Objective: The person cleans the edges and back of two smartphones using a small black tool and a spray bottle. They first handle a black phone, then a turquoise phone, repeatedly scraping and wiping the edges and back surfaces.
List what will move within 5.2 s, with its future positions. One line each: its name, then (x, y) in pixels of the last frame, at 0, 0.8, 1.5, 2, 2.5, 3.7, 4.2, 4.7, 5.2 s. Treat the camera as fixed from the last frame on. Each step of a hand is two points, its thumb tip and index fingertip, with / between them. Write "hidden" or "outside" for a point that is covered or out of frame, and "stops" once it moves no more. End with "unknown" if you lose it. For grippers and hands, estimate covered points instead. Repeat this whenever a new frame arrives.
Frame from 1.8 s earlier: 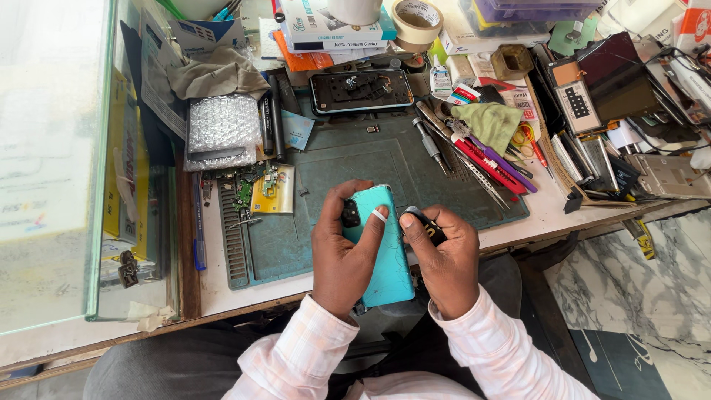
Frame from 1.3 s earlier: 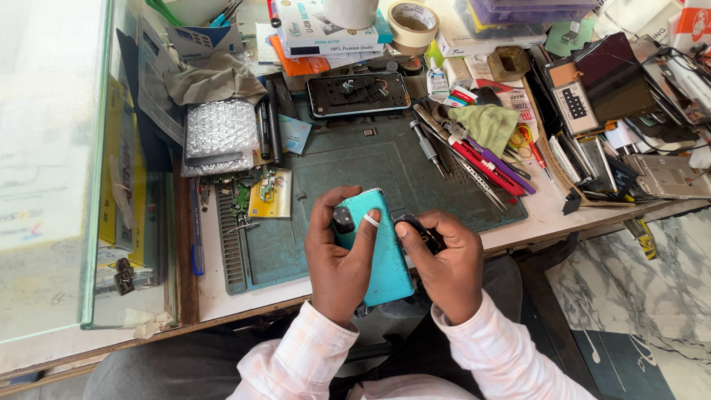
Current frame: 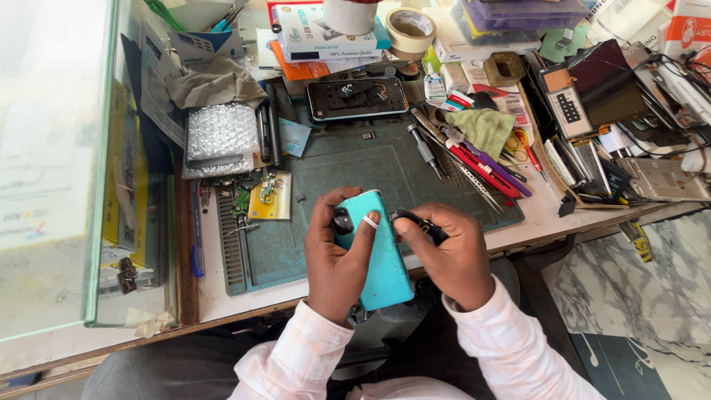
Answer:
turquoise smartphone: (375, 249) (362, 246) (362, 248) (368, 235) (408, 276) (368, 255) stops
small black pry tool: (419, 226) (420, 241) (418, 260) (436, 273) hidden (427, 253) (428, 259) stops
left hand: (377, 214)/(359, 193) (353, 206)/(339, 188) (371, 222)/(335, 187) (349, 211)/(324, 182) (417, 325)/(417, 225) (374, 231)/(368, 213) (376, 234)/(366, 219) stops
right hand: (399, 225)/(399, 221) (412, 245)/(408, 245) (412, 267)/(398, 255) (409, 276)/(404, 248) (452, 259)/(437, 255) (419, 260)/(408, 248) (416, 260)/(416, 259) (411, 257)/(412, 257) (406, 252)/(411, 250)

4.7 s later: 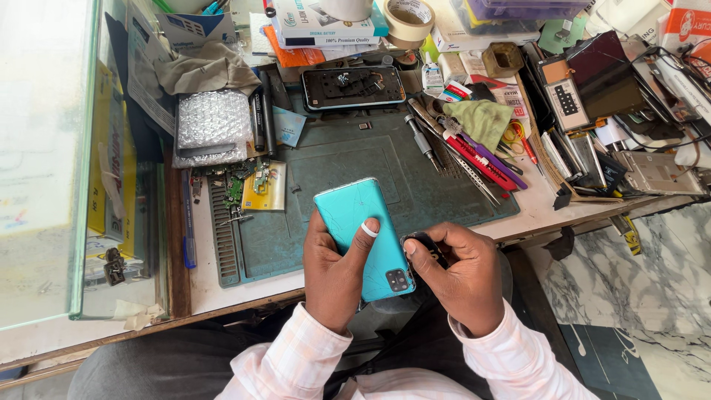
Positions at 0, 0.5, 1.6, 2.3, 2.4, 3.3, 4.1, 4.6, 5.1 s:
small black pry tool: (423, 247) (422, 248) (425, 244) (428, 250) (430, 250) (431, 241) (444, 232) (431, 244) (434, 246)
left hand: (373, 223)/(361, 208) (378, 225)/(360, 207) (381, 223)/(365, 205) (390, 222)/(372, 205) (395, 225)/(375, 205) (392, 223)/(377, 208) (383, 218)/(372, 203) stops
right hand: (408, 247)/(409, 247) (404, 242)/(409, 240) (407, 246)/(407, 247) (411, 252)/(412, 253) (413, 250)/(414, 251) (420, 243)/(416, 239) (433, 233)/(427, 212) (420, 246)/(419, 238) (414, 246)/(415, 241)

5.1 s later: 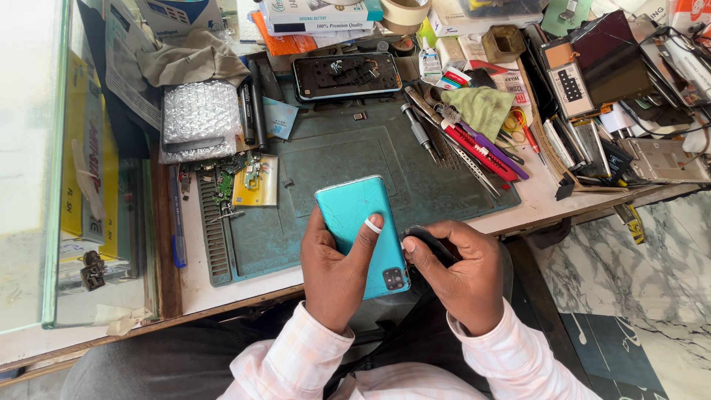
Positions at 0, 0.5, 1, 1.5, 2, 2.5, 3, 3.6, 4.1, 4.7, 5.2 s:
turquoise smartphone: (362, 239) (362, 237) (362, 236) (367, 239) (364, 237) (373, 294) (368, 346) (385, 352) (383, 359) stops
small black pry tool: (429, 244) (428, 242) (428, 240) (432, 242) (429, 237) (437, 289) (423, 347) (431, 350) (431, 351) (431, 353) (432, 363)
left hand: (377, 220)/(363, 204) (382, 220)/(365, 206) (381, 217)/(365, 203) (389, 222)/(372, 206) (387, 222)/(370, 204) (387, 272)/(389, 272) (364, 312)/(374, 287) (356, 295)/(386, 295) (356, 304)/(382, 303) (345, 304)/(374, 299) (345, 312)/(373, 303)
right hand: (408, 245)/(409, 239) (407, 238)/(406, 235) (406, 239)/(406, 237) (410, 240)/(408, 237) (410, 238)/(406, 233) (416, 290)/(419, 301) (406, 351)/(406, 359) (415, 350)/(415, 361) (417, 352)/(419, 368) (421, 355)/(421, 370) (414, 365)/(418, 371)

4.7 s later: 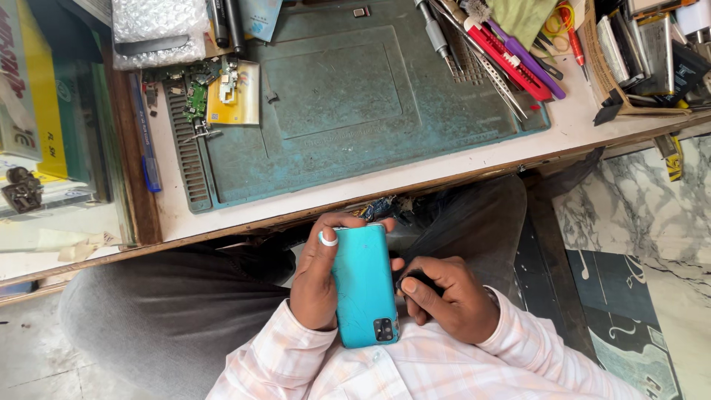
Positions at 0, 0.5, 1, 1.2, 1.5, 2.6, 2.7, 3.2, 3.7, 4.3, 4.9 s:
left hand: (323, 229)/(359, 224) (322, 237)/(357, 229) (317, 243)/(351, 231) (316, 244)/(349, 232) (318, 241)/(348, 229) (324, 241)/(355, 231) (326, 240)/(357, 230) (327, 244)/(357, 234) (324, 247)/(355, 236) (329, 244)/(358, 234) (332, 246)/(360, 235)
right hand: (408, 283)/(408, 298) (399, 293)/(404, 299) (397, 284)/(402, 291) (395, 286)/(400, 291) (395, 293)/(401, 303) (396, 284)/(398, 292) (397, 283)/(399, 291) (396, 281)/(393, 285) (401, 282)/(399, 290) (399, 281)/(392, 288) (400, 281)/(390, 287)

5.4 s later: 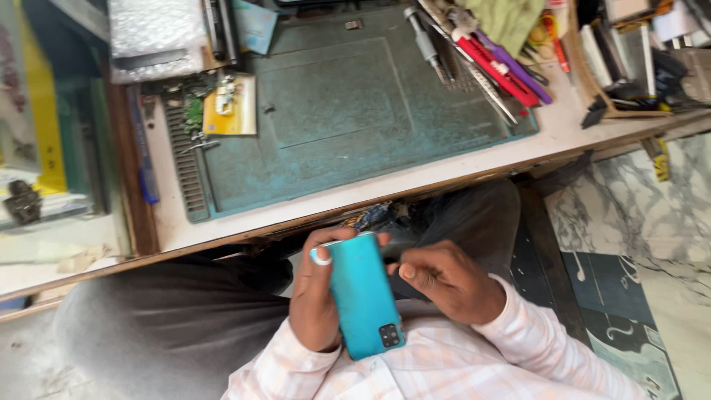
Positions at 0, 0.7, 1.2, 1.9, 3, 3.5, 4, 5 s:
turquoise smartphone: (362, 296) (342, 262) (303, 184) (305, 132) (270, 137) (269, 136) (273, 136) (288, 144)
small black pry tool: (413, 283) (399, 257) (369, 173) (365, 97) (309, 101) (306, 99) (312, 100) (338, 112)
clear spray bottle: hidden hidden hidden (574, 83) (385, 192) (384, 192) (389, 192) outside
left hand: (318, 253)/(352, 237) (279, 233)/(325, 209) (231, 158)/(281, 133) (214, 68)/(279, 33) (188, 88)/(260, 52) (188, 86)/(262, 51) (188, 85)/(260, 50) (216, 84)/(272, 57)
right hand: (402, 270)/(399, 278) outside outside (609, 53)/outside (337, 188)/(339, 72) (336, 188)/(336, 76) (344, 189)/(348, 69) outside

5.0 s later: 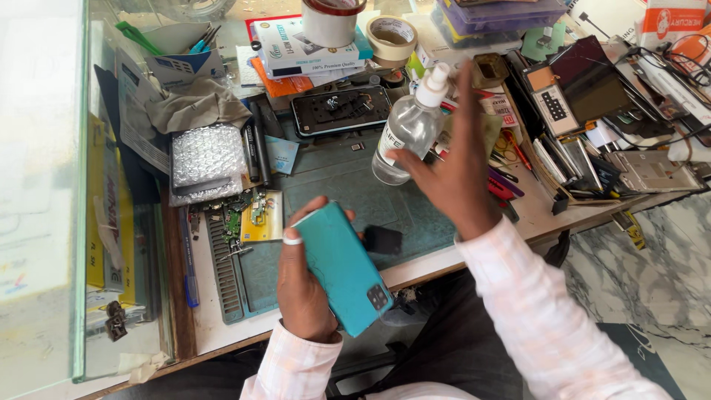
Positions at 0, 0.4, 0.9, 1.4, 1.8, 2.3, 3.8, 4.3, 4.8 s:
turquoise smartphone: (342, 268) (350, 271) (359, 268) (365, 267) (367, 270) (369, 274) (377, 280) (381, 284) (384, 287)
small black pry tool: (381, 240) (399, 255) (408, 260) (411, 264) (414, 268) (415, 271) (418, 268) stops
left hand: (292, 229)/(324, 199) (342, 225)/(343, 200) (352, 223)/(339, 205) (358, 223)/(348, 208) (360, 222)/(353, 210) (363, 223)/(355, 211) (374, 230)/(368, 219) (381, 234)/(375, 223) (382, 236)/(376, 223)
right hand: (392, 152)/(469, 75) (394, 249)/(398, 260) (395, 256)/(398, 275) (400, 258)/(407, 280) (402, 265)/(408, 285) (402, 272)/(397, 282) (407, 254)/(404, 277) (410, 250)/(406, 275) (411, 247)/(411, 274)

